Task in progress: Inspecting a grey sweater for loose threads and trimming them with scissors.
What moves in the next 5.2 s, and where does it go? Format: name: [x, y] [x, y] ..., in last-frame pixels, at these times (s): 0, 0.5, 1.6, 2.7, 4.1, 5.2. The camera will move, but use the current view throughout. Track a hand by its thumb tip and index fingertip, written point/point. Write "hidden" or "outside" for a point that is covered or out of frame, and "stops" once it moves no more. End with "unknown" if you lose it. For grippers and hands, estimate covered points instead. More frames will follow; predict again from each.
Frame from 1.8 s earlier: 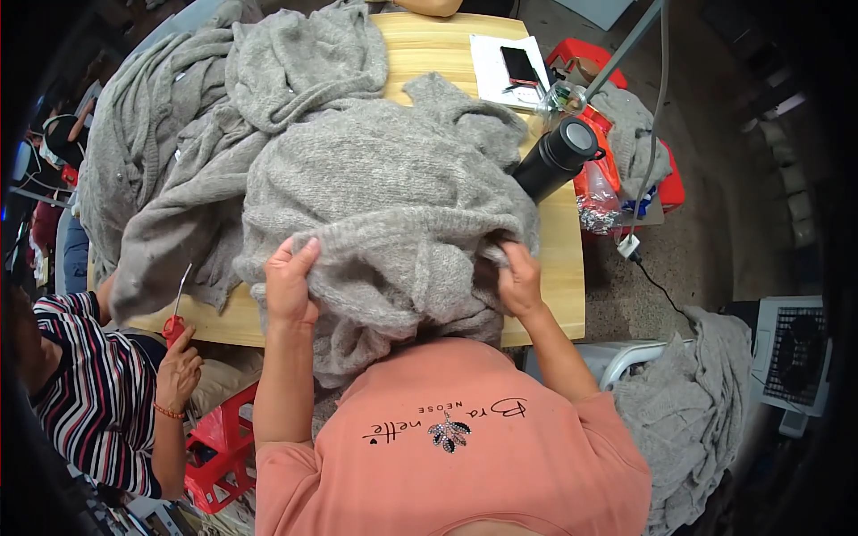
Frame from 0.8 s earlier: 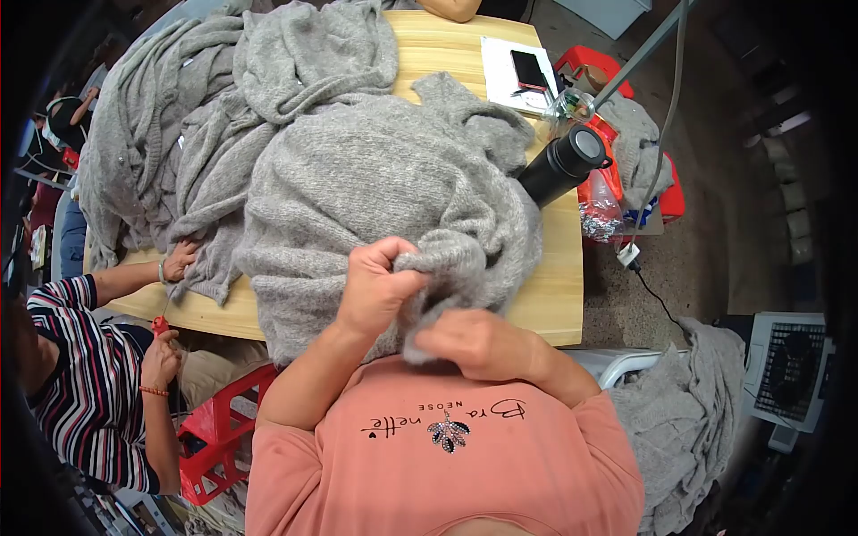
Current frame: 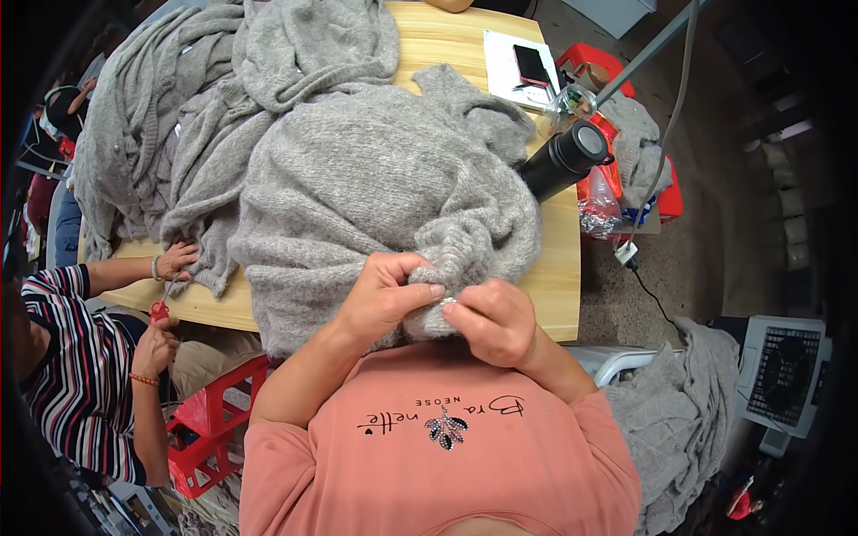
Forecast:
grey knit buttoned sweater: [386, 228] [384, 232] [384, 232] [464, 248] [423, 217] [418, 217]
left hand: [439, 287]/[443, 286] [431, 292]/[438, 278] [415, 291]/[428, 271] [430, 227]/[418, 194] [432, 300]/[438, 301] [367, 223]/[376, 215]
right hand: [463, 311]/[455, 303] [456, 297]/[450, 291] [474, 276]/[471, 262] [546, 390]/[539, 388] [455, 298]/[459, 294] [509, 300]/[507, 289]

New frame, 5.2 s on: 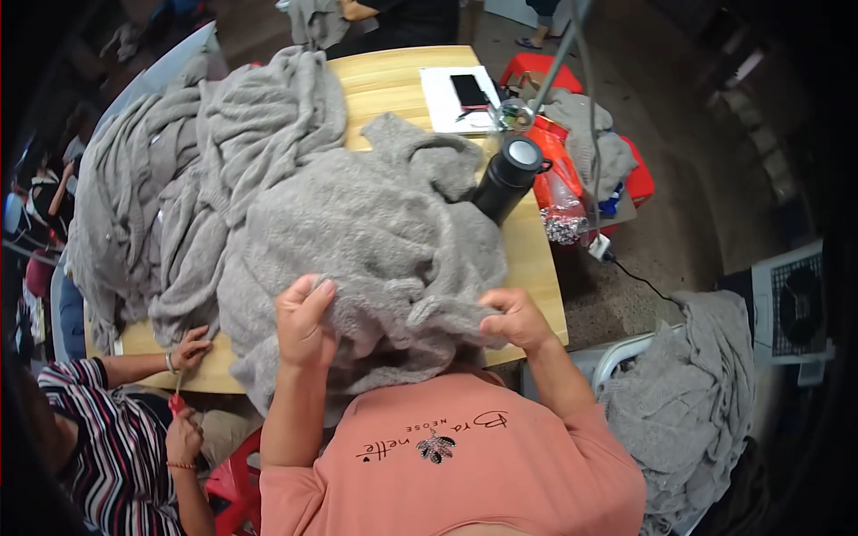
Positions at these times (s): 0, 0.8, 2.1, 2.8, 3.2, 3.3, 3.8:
grey knit buttoned sweater: [369, 275] [346, 285] [330, 285] [347, 286] [359, 281] stops
left hand: [324, 290]/[330, 282] [421, 314]/[426, 322] [397, 321]/[399, 316] [370, 301]/[365, 301] [425, 302]/[416, 250] [440, 252]/[416, 188] [394, 346]/[392, 310]
right hand: [473, 329]/[470, 318] [441, 330]/[437, 325] [423, 324]/[416, 319] [445, 296]/[434, 283] [428, 378]/[420, 373] [424, 381]/[422, 367] [459, 270]/[455, 266]

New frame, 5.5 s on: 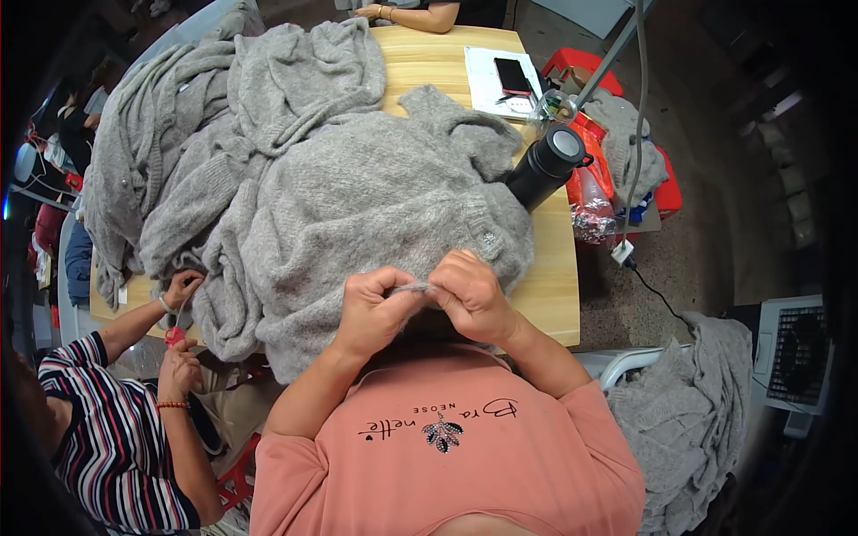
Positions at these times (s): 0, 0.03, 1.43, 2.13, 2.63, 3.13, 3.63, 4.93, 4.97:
left hand: [422, 291]/[419, 295] [425, 294]/[422, 299] [452, 287]/[448, 285] [433, 299]/[434, 294] [424, 303]/[426, 294] [418, 299]/[422, 297] [426, 313]/[437, 311] [412, 294]/[411, 293] [410, 294]/[411, 292]
right hand: [433, 287]/[438, 286] [433, 288]/[438, 287] [460, 347]/[452, 339] [454, 301]/[446, 295] [453, 300]/[441, 293] [450, 306]/[442, 297] [455, 304]/[450, 293] [435, 279]/[435, 281] [433, 280]/[433, 282]

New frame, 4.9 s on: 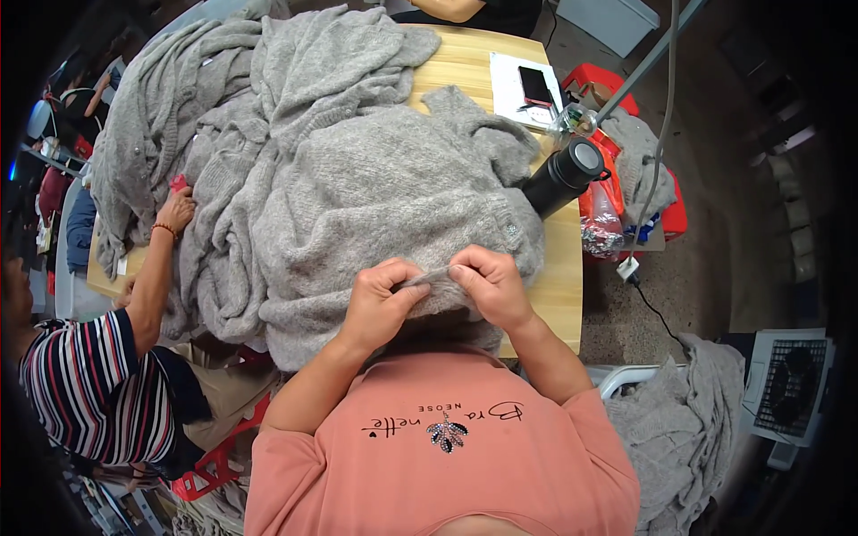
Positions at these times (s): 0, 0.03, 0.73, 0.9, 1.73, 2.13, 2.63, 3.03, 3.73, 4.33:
grey knit buttoned sweater: [398, 234] [398, 235] [410, 238] [414, 236] [413, 245] [406, 246] [403, 244] [398, 237] [354, 237] [372, 232]
left hand: [426, 290]/[426, 288] [425, 289]/[425, 287] [429, 268]/[432, 272] [421, 260]/[422, 257] [423, 268]/[431, 265] [465, 303]/[456, 306] [452, 298]/[452, 301] [450, 294]/[455, 304] [438, 290]/[444, 277] [425, 296]/[432, 285]
right hand: [451, 276]/[450, 278] [449, 277]/[449, 279] [498, 277]/[504, 270] [487, 304]/[498, 284] [541, 339]/[537, 331] [475, 358]/[471, 347] [478, 330]/[470, 326] [468, 311]/[467, 309] [462, 289]/[446, 280] [462, 301]/[453, 291]

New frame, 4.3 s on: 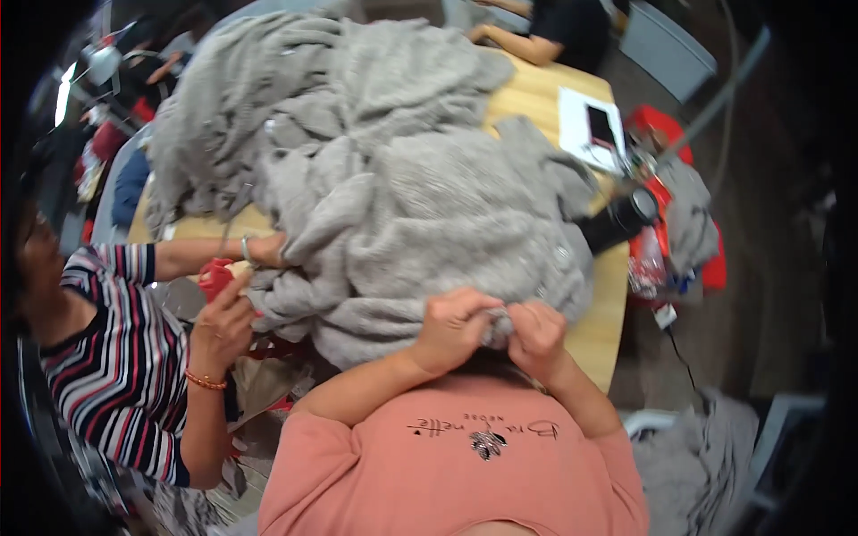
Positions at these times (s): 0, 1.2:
grey knit buttoned sweater: [449, 248] [479, 258]
left hand: [487, 315]/[496, 306] [495, 338]/[494, 334]

